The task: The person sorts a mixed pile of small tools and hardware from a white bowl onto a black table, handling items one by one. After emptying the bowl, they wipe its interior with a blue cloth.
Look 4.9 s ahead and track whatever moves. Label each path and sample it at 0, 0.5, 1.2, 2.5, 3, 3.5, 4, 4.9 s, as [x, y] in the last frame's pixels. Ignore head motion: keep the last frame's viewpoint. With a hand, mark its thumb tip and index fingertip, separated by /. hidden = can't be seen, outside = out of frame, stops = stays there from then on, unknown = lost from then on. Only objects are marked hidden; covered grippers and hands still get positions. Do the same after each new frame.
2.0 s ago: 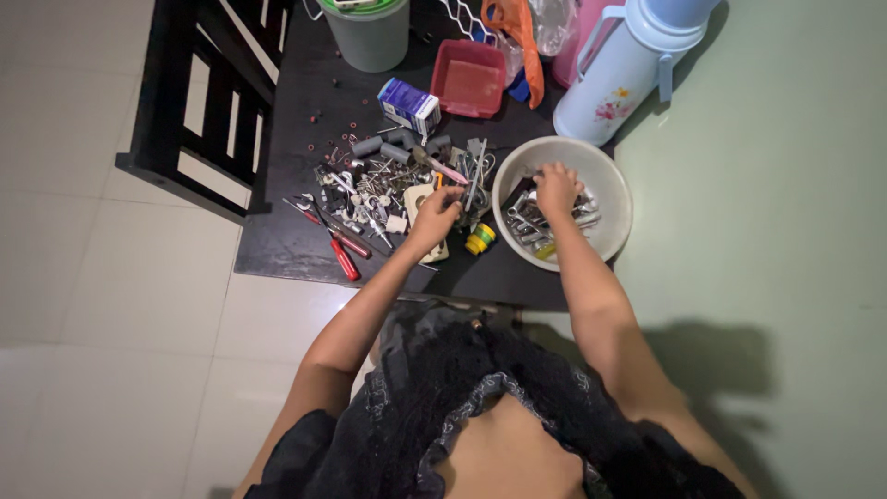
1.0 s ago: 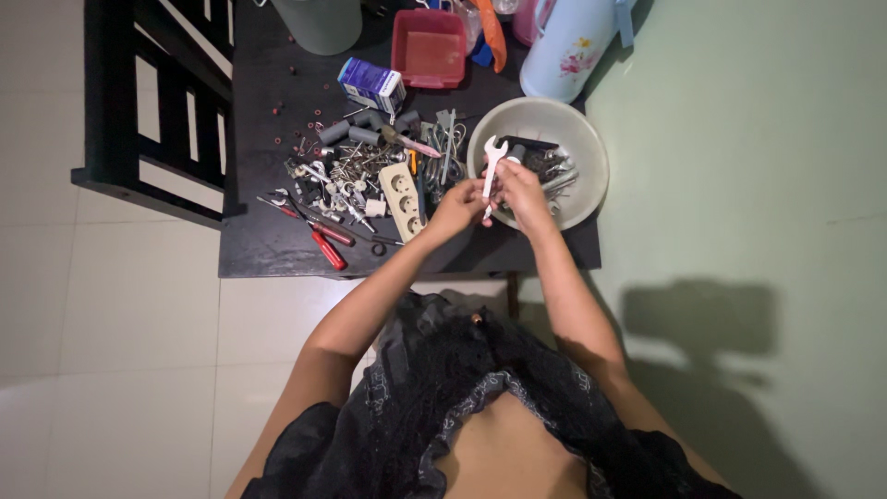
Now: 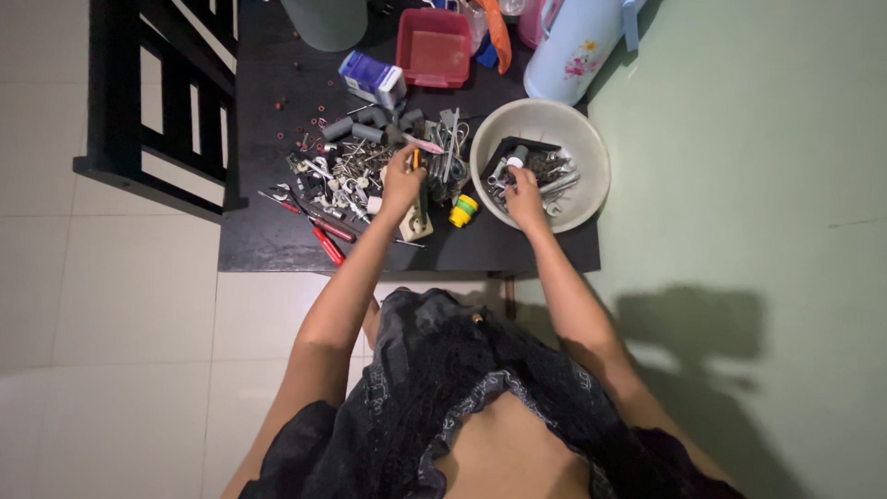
gray pipe fitting with white end: [517, 158] [515, 159] [490, 163] [381, 96] stops
black angled plastic piece: [514, 143] [514, 143] [514, 143] [510, 149] [515, 138] [486, 140] [488, 101] [488, 101]
left hand: [422, 169]/[414, 143] [430, 196]/[430, 180] [445, 177]/[456, 171] [431, 161]/[429, 146] [475, 173]/[473, 157] [466, 181]/[489, 185] [425, 152]/[419, 136] [445, 175]/[450, 157]
right hand: [509, 188]/[510, 168] [510, 174]/[516, 153] [515, 147]/[495, 156] [518, 161]/[516, 148] [525, 157]/[528, 137] [551, 160]/[573, 144] [537, 186]/[540, 177] [516, 183]/[524, 164]

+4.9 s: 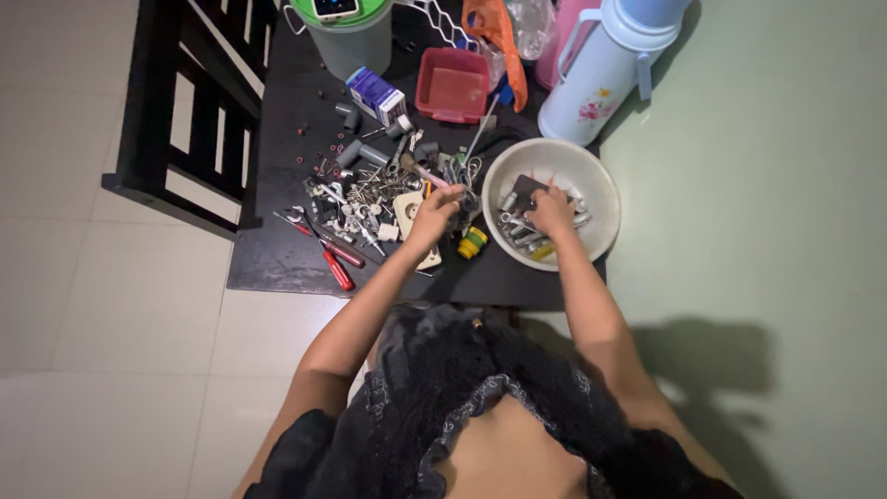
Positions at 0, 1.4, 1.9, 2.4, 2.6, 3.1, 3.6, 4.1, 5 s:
dark rusty metal plate: [538, 205] [417, 187] [421, 230] [432, 151] hidden hidden hidden hidden hidden
dark narrow metal piece: hidden [507, 201] [456, 200] hidden hidden hidden hidden hidden hidden
left hand: [455, 206]/[461, 188] [422, 204]/[428, 193] [453, 204]/[460, 233] [453, 177]/[442, 170] [445, 150]/[436, 145] [472, 188]/[466, 154] [490, 261]/[492, 244] [483, 274]/[484, 261] [478, 218]/[495, 219]
right hand: [525, 216]/[534, 198] [525, 195]/[514, 191] [481, 208]/[474, 191] [522, 227]/[520, 218] [537, 233]/[537, 226] [548, 229]/[550, 218] [535, 241]/[541, 229] [543, 223]/[545, 220] [490, 255]/[489, 241]

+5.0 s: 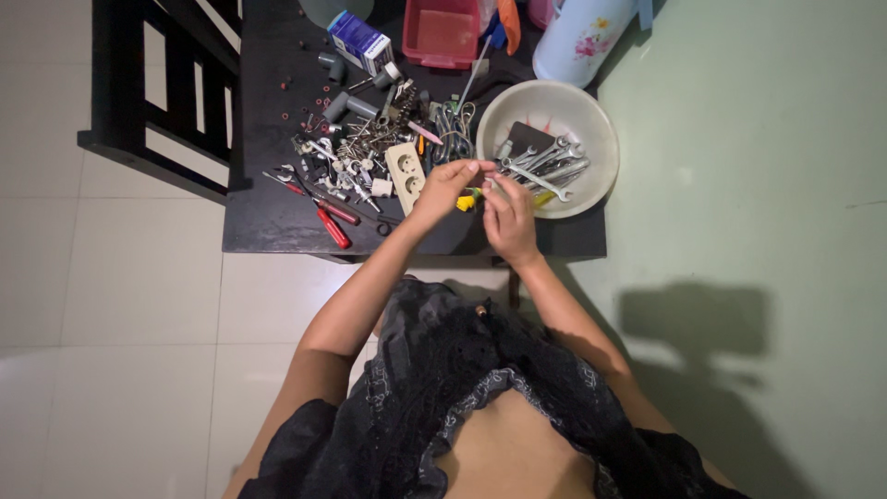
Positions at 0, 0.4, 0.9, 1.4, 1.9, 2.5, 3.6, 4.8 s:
silver combination wrench: hidden hidden hidden [534, 177] [559, 131] [498, 152] [427, 136] hidden
left hand: [475, 165]/[492, 167] [463, 168]/[478, 168] [445, 143]/[430, 117] [462, 195]/[466, 183] [469, 196]/[474, 189] [484, 195]/[495, 192] [435, 157]/[434, 142] [471, 182]/[471, 158]
right hand: [488, 202]/[486, 187] [500, 200]/[497, 186] [525, 190]/[527, 178] [529, 188]/[536, 175] [541, 156]/[548, 148] [503, 158]/[491, 149] [548, 175]/[544, 167] [498, 164]/[496, 150]

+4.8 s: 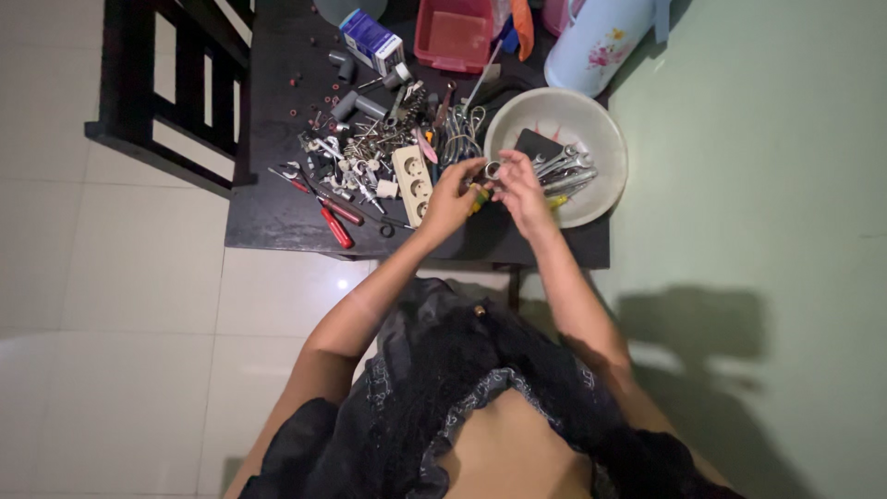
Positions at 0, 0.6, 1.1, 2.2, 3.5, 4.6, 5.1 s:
small ring wrench: [489, 172] [483, 165] [466, 203] [445, 139] hidden hidden hidden
short silver socket: hidden hidden hidden hidden hidden [487, 174] [425, 144]
left hand: [476, 187]/[478, 163] [483, 183]/[470, 146] [467, 200]/[465, 195] [457, 170]/[453, 159] [471, 213]/[477, 212] [466, 167]/[486, 164] [441, 159]/[440, 139]
right hand: [504, 171]/[503, 156] [496, 182]/[501, 151] [491, 197]/[487, 186] [534, 189]/[533, 180] [546, 178]/[543, 166] [486, 209]/[483, 197] [527, 200]/[527, 180]

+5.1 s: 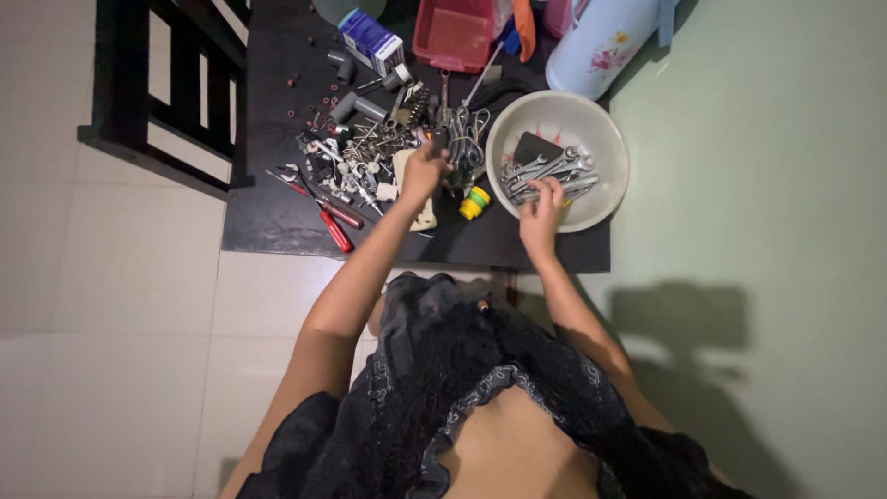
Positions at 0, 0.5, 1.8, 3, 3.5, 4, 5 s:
long silver metal tube: hidden [528, 182] [487, 191] [442, 139] stops
left hand: [442, 162]/[441, 142] [441, 153]/[443, 134] [487, 177]/[500, 165] [443, 158]/[436, 142] [448, 166]/[444, 149] [451, 176]/[449, 160] [500, 195]/[500, 190]
right hand: [529, 204]/[529, 184] [527, 198]/[518, 174] [501, 217]/[510, 198] [535, 209]/[531, 198] [534, 188]/[533, 176] [521, 181]/[516, 171] [536, 166]/[521, 143]

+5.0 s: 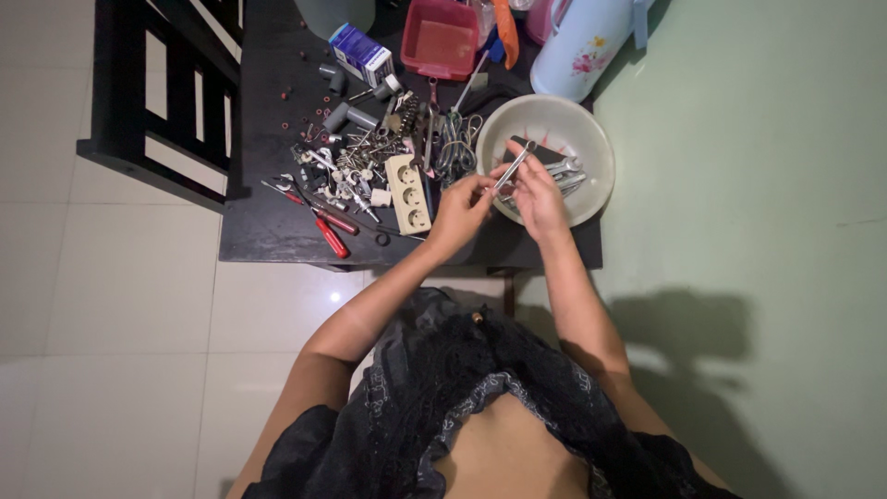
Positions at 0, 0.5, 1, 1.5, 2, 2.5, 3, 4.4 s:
slim silver wrench: [511, 168] [447, 155] [440, 140] hidden hidden hidden hidden hidden
long silver ring wrench: hidden hidden [538, 168] [540, 168] [554, 147] [513, 167] [500, 175] [453, 112]
left hand: [491, 194]/[490, 190] [449, 179]/[448, 169] [441, 170]/[437, 154] [454, 183]/[457, 166] [468, 188]/[475, 178] [495, 191]/[508, 196] [486, 198]/[501, 194] [468, 189]/[464, 159]
right hand: [524, 164]/[508, 143] [498, 206]/[491, 195] [525, 186]/[524, 175] [518, 178]/[515, 171] [547, 137]/[548, 134] [536, 146]/[521, 136] [526, 156]/[512, 138] [525, 184]/[520, 168]

